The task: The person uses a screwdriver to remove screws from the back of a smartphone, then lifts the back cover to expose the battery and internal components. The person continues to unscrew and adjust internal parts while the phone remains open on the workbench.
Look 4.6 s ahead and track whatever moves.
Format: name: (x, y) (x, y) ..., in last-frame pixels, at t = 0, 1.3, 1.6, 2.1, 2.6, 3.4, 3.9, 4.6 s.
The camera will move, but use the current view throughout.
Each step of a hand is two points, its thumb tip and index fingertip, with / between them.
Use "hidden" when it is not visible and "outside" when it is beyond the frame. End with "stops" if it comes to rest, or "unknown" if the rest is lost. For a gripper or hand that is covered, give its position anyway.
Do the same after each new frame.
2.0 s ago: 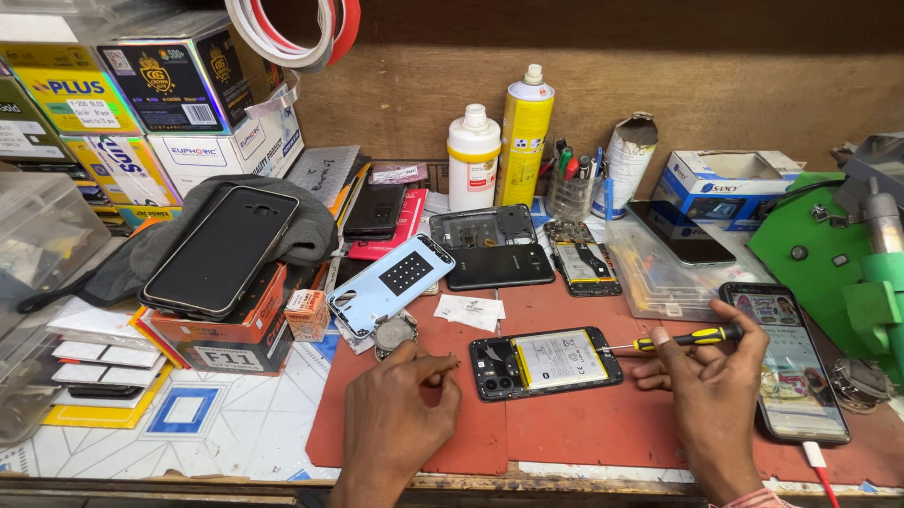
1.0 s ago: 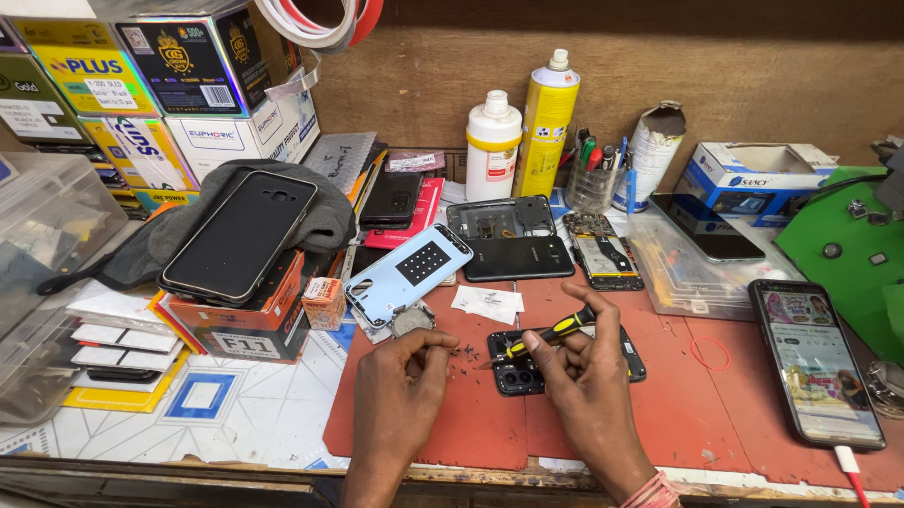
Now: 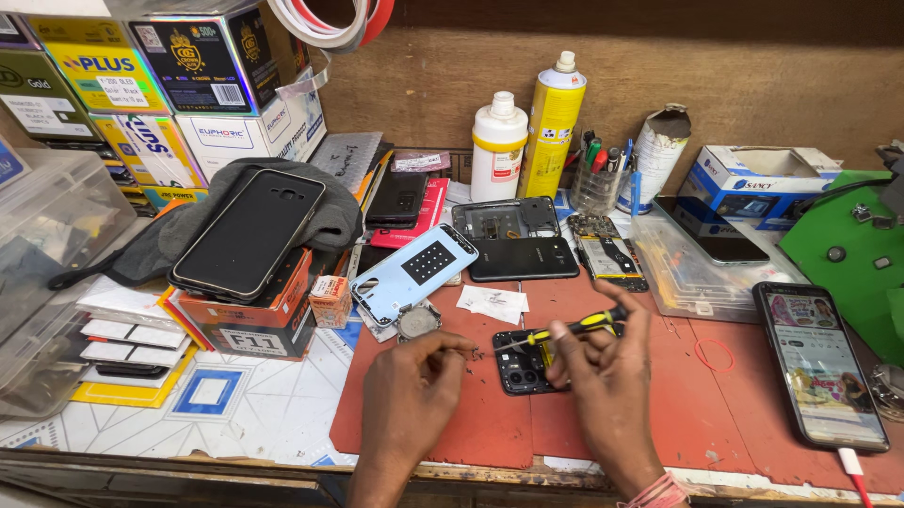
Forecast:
yellow and black screwdriver: (565, 329) (576, 347) stops
left hand: (453, 354)/(467, 349) (487, 384)/(504, 368) stops
right hand: (558, 327)/(597, 286) (566, 339)/(601, 297) (566, 340)/(603, 297) (570, 341)/(606, 294) (574, 344)/(605, 296) stops

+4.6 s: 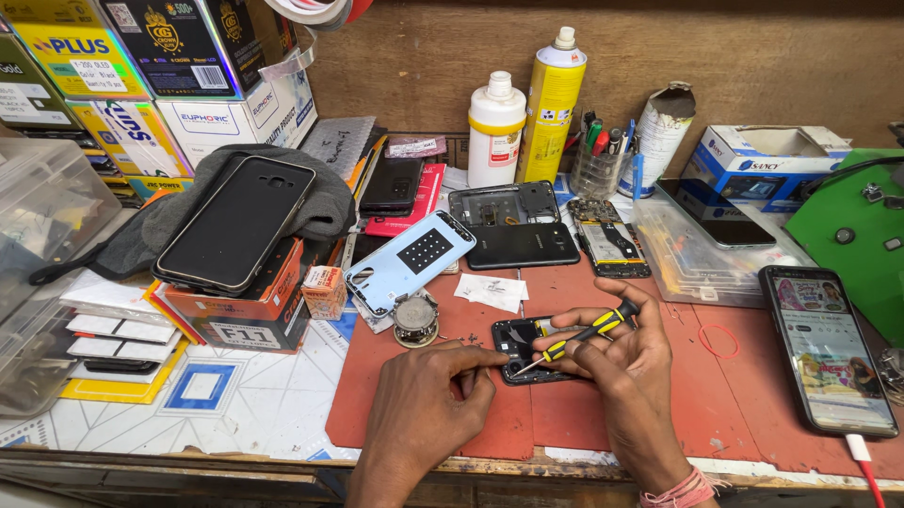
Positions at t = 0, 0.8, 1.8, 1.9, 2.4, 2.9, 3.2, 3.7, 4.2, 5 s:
yellow and black screwdriver: (578, 339) (579, 339) (536, 333) (524, 333) (527, 334) (524, 339) (523, 329) (535, 327) (530, 334) (536, 328)
left hand: (482, 377)/(500, 358) (483, 377)/(498, 361) (505, 392)/(507, 368) (500, 390)/(505, 367) (483, 388)/(501, 367) stops
right hand: (575, 337)/(601, 283) (576, 341)/(601, 282) (523, 343)/(523, 267) (509, 348)/(505, 261) (512, 350)/(507, 259) (512, 361)/(500, 281) (508, 347)/(502, 266) (518, 351)/(524, 276) (519, 363)/(500, 282) (511, 349)/(512, 269)

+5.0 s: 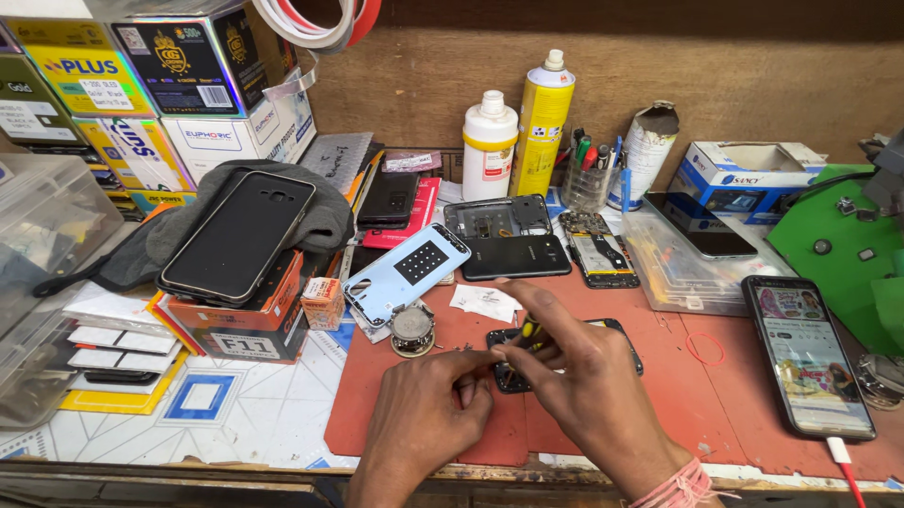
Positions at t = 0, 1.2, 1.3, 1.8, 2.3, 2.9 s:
right hand: (502, 354)/(502, 277) (513, 361)/(497, 270) (506, 360)/(490, 277) (513, 361)/(501, 269) (503, 362)/(501, 290) (518, 367)/(502, 291)

